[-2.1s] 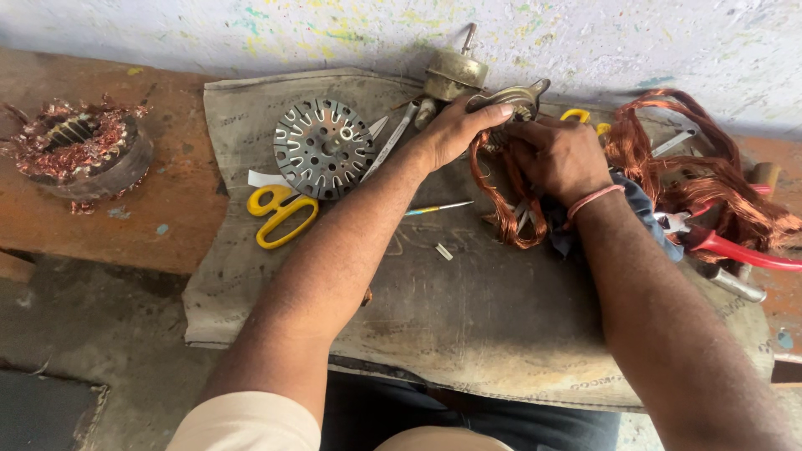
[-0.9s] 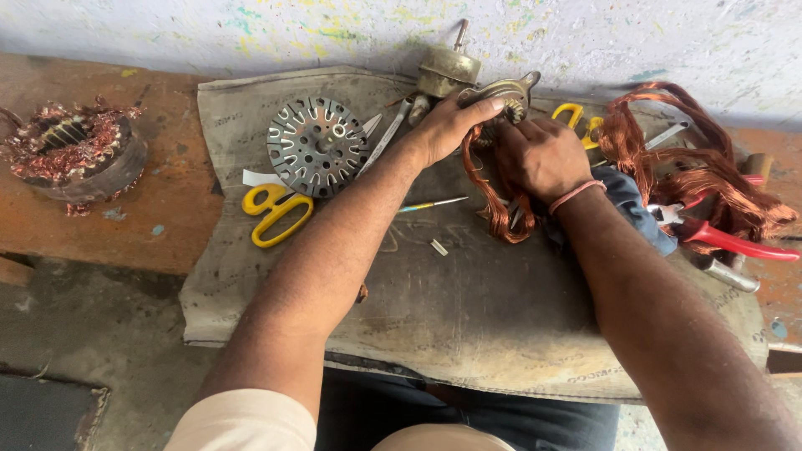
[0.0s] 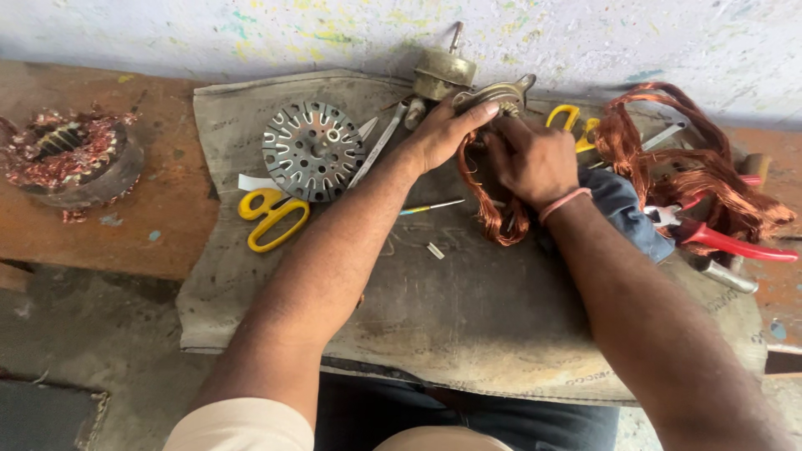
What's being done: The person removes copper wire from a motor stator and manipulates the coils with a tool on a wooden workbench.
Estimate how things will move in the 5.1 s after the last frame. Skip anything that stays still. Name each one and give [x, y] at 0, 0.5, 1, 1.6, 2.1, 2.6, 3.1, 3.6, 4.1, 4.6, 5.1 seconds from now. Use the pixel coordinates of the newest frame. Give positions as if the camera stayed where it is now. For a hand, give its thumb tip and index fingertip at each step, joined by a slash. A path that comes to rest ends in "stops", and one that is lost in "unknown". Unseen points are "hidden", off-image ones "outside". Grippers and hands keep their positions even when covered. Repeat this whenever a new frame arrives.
left hand: [491, 108]/[496, 101] [498, 116]/[504, 111] [500, 119]/[500, 110] [492, 114]/[500, 113] [491, 114]/[495, 110] [492, 113]/[494, 106] [490, 114]/[484, 103] [490, 117]/[495, 120] stops
right hand: [493, 138]/[498, 130] [489, 139]/[503, 130] [490, 144]/[509, 140] [539, 144]/[545, 139] [491, 167]/[510, 158] [501, 152]/[513, 154] [499, 144]/[508, 145] [502, 137]/[513, 138] [498, 153]/[510, 154] [503, 141]/[513, 140] [501, 137]/[508, 137]

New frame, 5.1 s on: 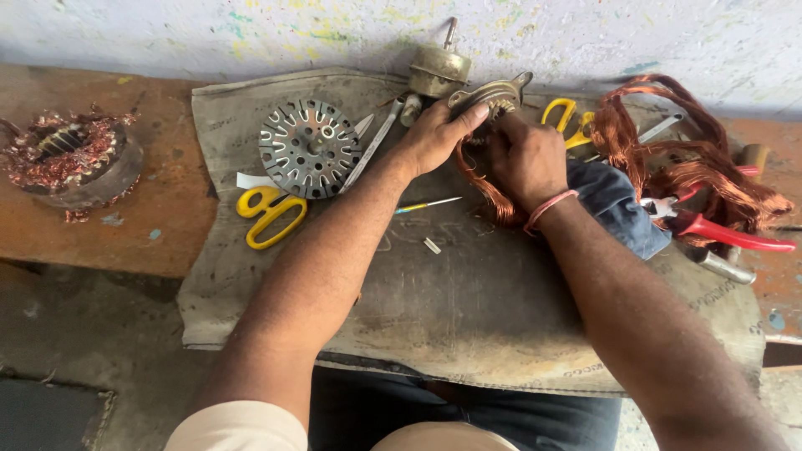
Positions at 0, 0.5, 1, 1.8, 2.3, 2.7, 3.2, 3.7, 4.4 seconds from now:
small flanged metal motor stator: [489, 109] [487, 105] [482, 115] [484, 119] [485, 119] [478, 122] stops
looped copper wire coil: [495, 200] [496, 195] [486, 197] [488, 194] [509, 199] [502, 195] [517, 187] [550, 162] [546, 155]
left hand: [484, 108]/[490, 112] [465, 89]/[466, 76] [474, 91]/[487, 80] [480, 110]/[486, 76] [489, 135]/[492, 89] [481, 109]/[479, 92] [478, 107]/[472, 106] [478, 101]/[450, 96] [477, 111]/[464, 125]
right hand: [493, 130]/[500, 130] [491, 129]/[494, 124] [504, 139]/[485, 119] [486, 135]/[504, 106] [499, 125]/[497, 91] [486, 157]/[503, 125] [539, 123]/[528, 124] [460, 179]/[470, 161] [464, 170]/[477, 150]

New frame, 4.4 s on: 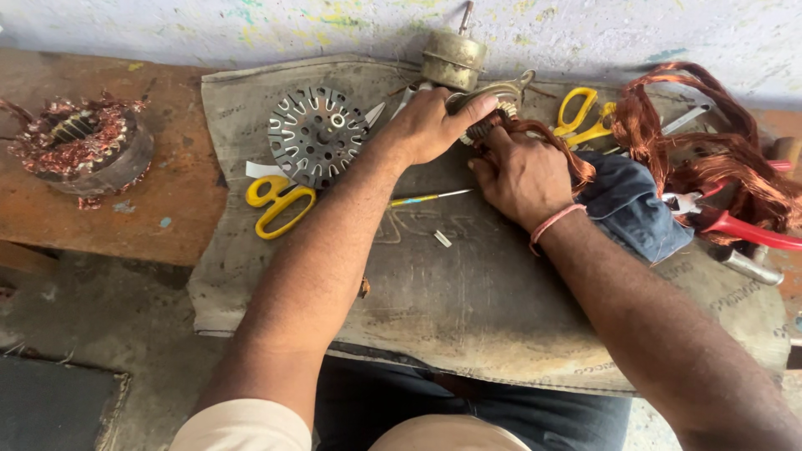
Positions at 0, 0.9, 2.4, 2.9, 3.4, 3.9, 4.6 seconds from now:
looped copper wire coil: [563, 152] [566, 153] [573, 149] [574, 144] [502, 135] [496, 144] [487, 135]
left hand: [491, 105]/[478, 119] [490, 103]/[465, 84] [493, 112]/[475, 87] [493, 114]/[475, 90] [487, 108]/[472, 81] stops
right hand: [476, 166]/[490, 146] [481, 150]/[488, 146] [481, 153]/[488, 142] [489, 144]/[492, 133] [510, 133]/[516, 122] [505, 148]/[509, 131] [496, 170]/[507, 155]

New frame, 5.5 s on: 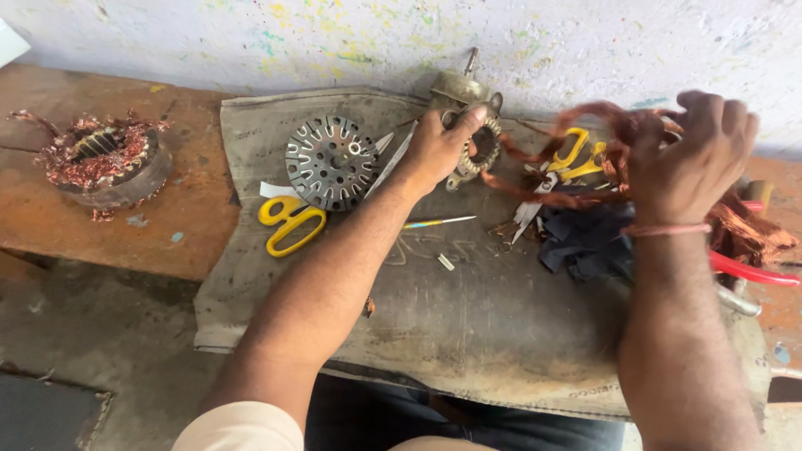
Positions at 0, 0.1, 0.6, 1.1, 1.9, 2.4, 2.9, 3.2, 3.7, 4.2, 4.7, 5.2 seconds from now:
small flanged metal motor stator: [474, 142] [473, 146] [480, 135] [477, 126] [490, 134] stops
looped copper wire coil: [570, 169] [566, 170] [565, 134] [606, 189] [602, 205] [611, 204] [615, 218] [616, 218] [615, 213] [612, 210] [524, 216] [608, 217]
left hand: [483, 112]/[483, 119] [481, 112]/[476, 118] [492, 131]/[481, 145] [485, 119]/[478, 117] [486, 129]/[484, 117] [476, 122]/[480, 127] [479, 123]/[478, 131] [482, 123]/[479, 144] [487, 130]/[477, 117] [481, 125]/[481, 117] [484, 128]/[478, 116] [480, 160]/[479, 148]
right hand: [668, 124]/[671, 118] [628, 128]/[626, 123] [498, 181]/[505, 159] [505, 163]/[524, 171] [494, 179]/[495, 174] [502, 182]/[499, 168] [509, 177]/[502, 168] [505, 179]/[500, 170] [506, 183]/[495, 173] [499, 187]/[499, 171] [523, 156]/[523, 142] [501, 166]/[498, 153]

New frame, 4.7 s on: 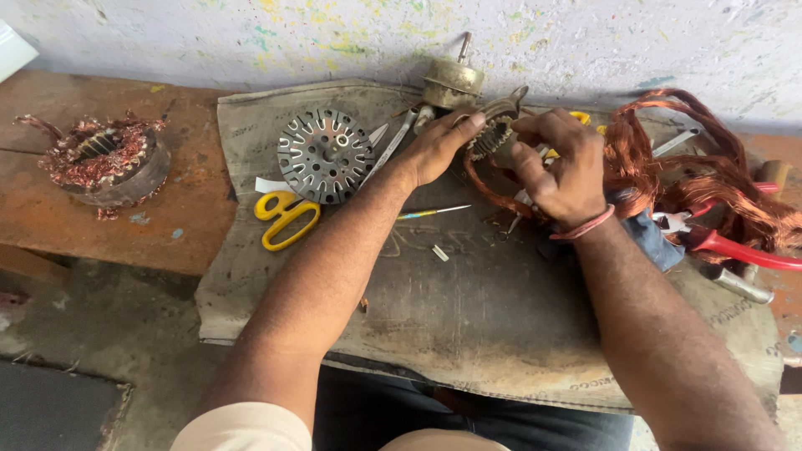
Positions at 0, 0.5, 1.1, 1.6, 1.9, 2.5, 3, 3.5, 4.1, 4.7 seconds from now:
looped copper wire coil: [524, 208] [609, 207] stops
left hand: [478, 119]/[475, 107] [478, 152]/[477, 140] [477, 149]/[485, 124] [474, 149]/[481, 127] [474, 148]/[482, 124] [476, 147]/[484, 119] [480, 114]/[486, 120] [485, 120]/[485, 136] stops
right hand: [518, 147]/[518, 132] [497, 157]/[494, 144] [493, 164]/[490, 142] [488, 164]/[490, 147] [486, 166]/[488, 149] [489, 149]/[492, 137] [483, 146]/[486, 143] [484, 153]/[493, 147] [489, 157]/[498, 157] [492, 159]/[499, 161]

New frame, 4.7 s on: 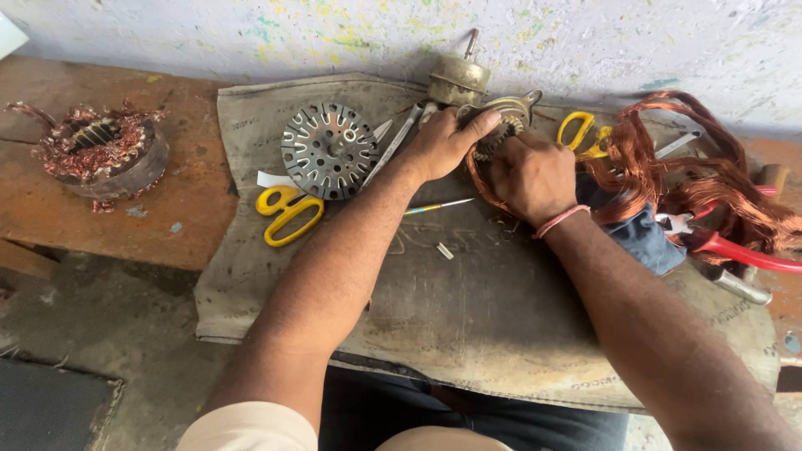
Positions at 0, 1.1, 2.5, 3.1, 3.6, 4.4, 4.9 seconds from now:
looped copper wire coil: [614, 205] [514, 204] [660, 208] stops
left hand: [495, 117]/[491, 136] [496, 140]/[497, 129] [484, 154]/[474, 140] [476, 163]/[475, 142] [481, 167]/[477, 140] [480, 168]/[473, 142] [481, 167]/[469, 135]
right hand: [498, 158]/[506, 160] [529, 124]/[542, 95] [505, 171]/[510, 154] [505, 171]/[507, 153] [504, 167]/[503, 147] stops

